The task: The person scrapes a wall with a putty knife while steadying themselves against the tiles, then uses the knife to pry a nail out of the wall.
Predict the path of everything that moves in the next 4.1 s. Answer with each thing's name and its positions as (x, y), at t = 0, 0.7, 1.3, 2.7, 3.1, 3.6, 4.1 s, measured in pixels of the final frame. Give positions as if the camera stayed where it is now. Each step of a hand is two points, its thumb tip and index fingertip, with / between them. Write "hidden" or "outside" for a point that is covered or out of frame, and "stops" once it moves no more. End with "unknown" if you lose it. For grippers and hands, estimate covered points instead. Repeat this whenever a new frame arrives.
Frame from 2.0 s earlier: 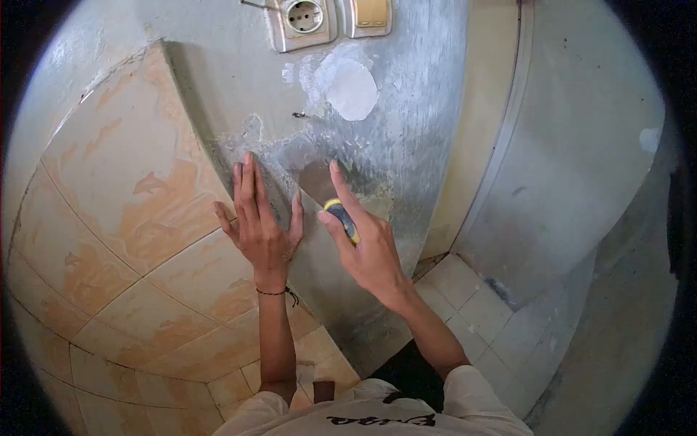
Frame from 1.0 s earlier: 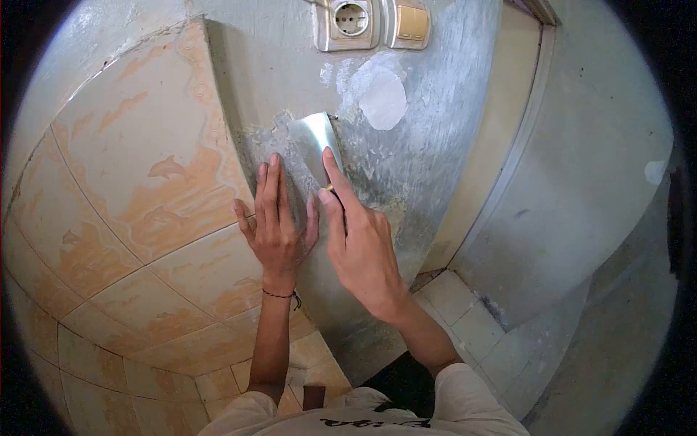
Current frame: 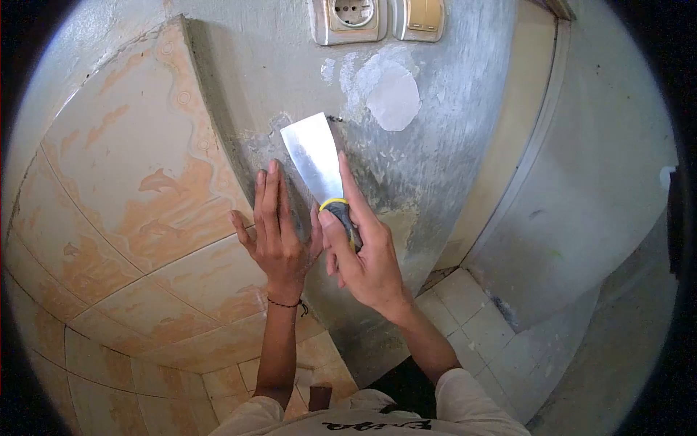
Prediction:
putty knife with grey and yellow handle: (329, 190) (342, 181) (340, 188) (332, 185) (335, 189) (335, 192) (332, 186)
right hand: (328, 218)/(344, 163) (341, 203)/(358, 151) (338, 208)/(353, 157) (330, 207)/(351, 156) (334, 205)/(353, 156) (334, 212)/(354, 164) (333, 205)/(354, 155)

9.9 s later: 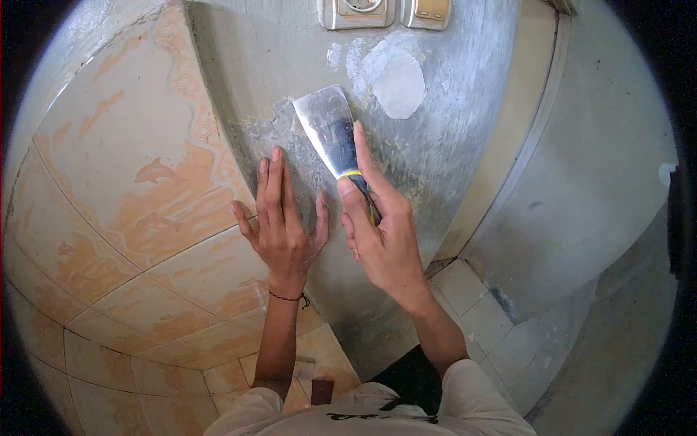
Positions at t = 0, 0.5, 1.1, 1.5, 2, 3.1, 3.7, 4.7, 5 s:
putty knife with grey and yellow handle: (345, 163) (344, 159) (343, 161) (340, 156) (339, 167) (346, 185) (354, 175) (374, 172) (389, 175)
left hand: (313, 192)/(279, 161) (313, 191)/(278, 160) (312, 191)/(279, 161) (313, 191)/(278, 160) (313, 193)/(280, 161) (311, 194)/(281, 166) (305, 191)/(276, 163) (329, 182)/(285, 160) (360, 177)/(289, 147)
right hand: (341, 185)/(358, 129) (344, 184)/(360, 129) (342, 184)/(359, 130) (338, 178)/(350, 132) (336, 188)/(352, 136) (353, 209)/(345, 180) (380, 173)/(337, 166) (398, 172)/(365, 177) (411, 175)/(381, 188)

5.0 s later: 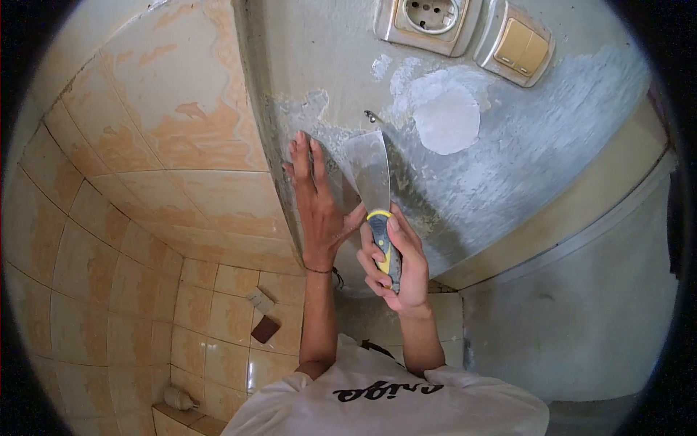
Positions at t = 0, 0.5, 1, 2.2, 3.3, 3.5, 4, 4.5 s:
putty knife with grey and yellow handle: (378, 206) (394, 209) (398, 206) (397, 202) stops
left hand: (367, 190)/(311, 138) (377, 182)/(302, 126) (380, 181)/(302, 126) unknown
right hand: (395, 217)/(365, 212) (412, 218)/(384, 197) (417, 213)/(388, 192) (414, 215)/(387, 190) (412, 215)/(383, 200) (413, 212)/(385, 192) stops

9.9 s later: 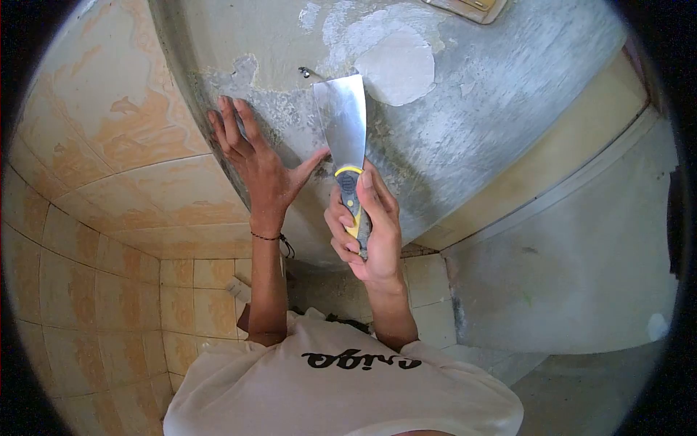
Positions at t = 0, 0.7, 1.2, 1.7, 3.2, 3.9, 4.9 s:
putty knife with grey and yellow handle: (348, 161) (348, 161) (347, 161) (366, 168) (375, 163) (368, 161) (374, 163)

